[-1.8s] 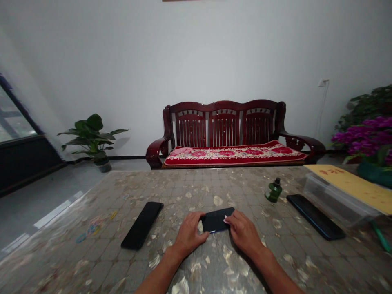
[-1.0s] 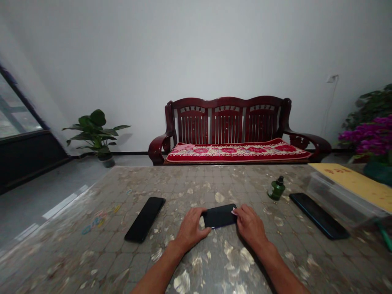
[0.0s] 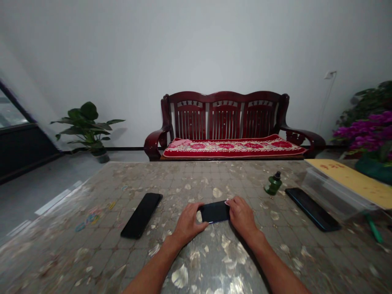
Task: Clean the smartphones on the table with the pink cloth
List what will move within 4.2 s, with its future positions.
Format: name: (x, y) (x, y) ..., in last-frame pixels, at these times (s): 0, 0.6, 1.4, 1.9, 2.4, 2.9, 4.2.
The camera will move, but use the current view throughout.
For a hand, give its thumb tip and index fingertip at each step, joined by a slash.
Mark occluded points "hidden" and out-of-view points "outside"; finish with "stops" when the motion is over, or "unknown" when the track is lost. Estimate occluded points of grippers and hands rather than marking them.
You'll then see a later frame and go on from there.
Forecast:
small pink cloth: (227, 202) (216, 205) (221, 203) (215, 205) (218, 213) (216, 216) (219, 207)
right hand: (232, 207)/(224, 204) (225, 208)/(216, 207) (227, 207)/(219, 205) (221, 209)/(213, 206) (227, 216)/(217, 214) (224, 219)/(216, 218) (224, 210)/(218, 209)

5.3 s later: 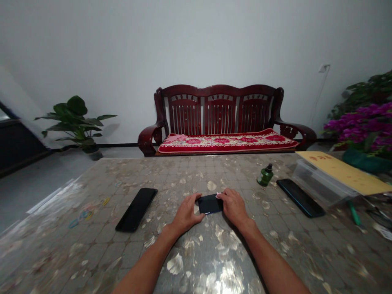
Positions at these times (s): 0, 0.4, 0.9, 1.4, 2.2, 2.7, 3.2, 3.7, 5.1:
black smartphone with blue-purple edges: (212, 203) (212, 203) (214, 199) (220, 204) (218, 204) (217, 202) stops
small pink cloth: (218, 195) (218, 196) (229, 191) (231, 189) (218, 187) (214, 186) (210, 186) (210, 193) (215, 212)
left hand: (201, 214)/(202, 196) (199, 213)/(202, 196) (204, 215)/(202, 201) (212, 225)/(211, 217) (216, 222)/(219, 221) (213, 219)/(218, 219) (212, 219)/(218, 218) (210, 219)/(218, 218) (212, 219)/(215, 222)
right hand: (223, 198)/(216, 197) (224, 198)/(216, 198) (233, 192)/(227, 188) (229, 188)/(227, 186) (220, 187)/(217, 188) (216, 186)/(214, 189) (213, 187)/(209, 189) (213, 193)/(208, 196) (223, 214)/(216, 218)

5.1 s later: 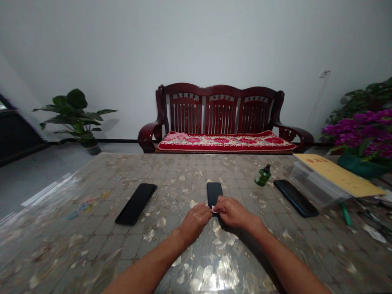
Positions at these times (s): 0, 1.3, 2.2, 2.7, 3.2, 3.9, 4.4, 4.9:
black smartphone with blue-purple edges: (215, 198) (215, 199) (216, 198) (214, 199) (214, 197) (258, 207) (297, 191) hidden
small pink cloth: (213, 209) (236, 197) stops
left hand: (211, 216)/(213, 219) (211, 199)/(205, 189) (213, 199)/(211, 196) (215, 204)/(213, 199) (217, 210)/(213, 200) (226, 220)/(222, 205) (197, 201)/(200, 193) (196, 203)/(199, 194)
right hand: (221, 211)/(214, 214) (225, 205)/(220, 193) (227, 205)/(221, 201) (219, 210)/(217, 196) (214, 215)/(220, 190) (262, 228)/(265, 200) (300, 204)/(305, 185) unknown

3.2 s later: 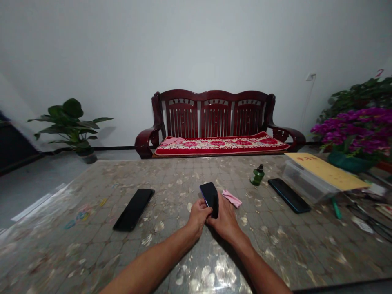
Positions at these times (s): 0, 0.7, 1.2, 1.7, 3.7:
black smartphone with blue-purple edges: (210, 198) (253, 205) (289, 189) hidden hidden
left hand: (213, 211)/(210, 201) (222, 220)/(218, 206) (194, 204)/(197, 196) (193, 205)/(196, 197) (193, 208)/(198, 198)
right hand: (210, 216)/(216, 191) (256, 225)/(259, 199) (293, 201)/(296, 182) unknown

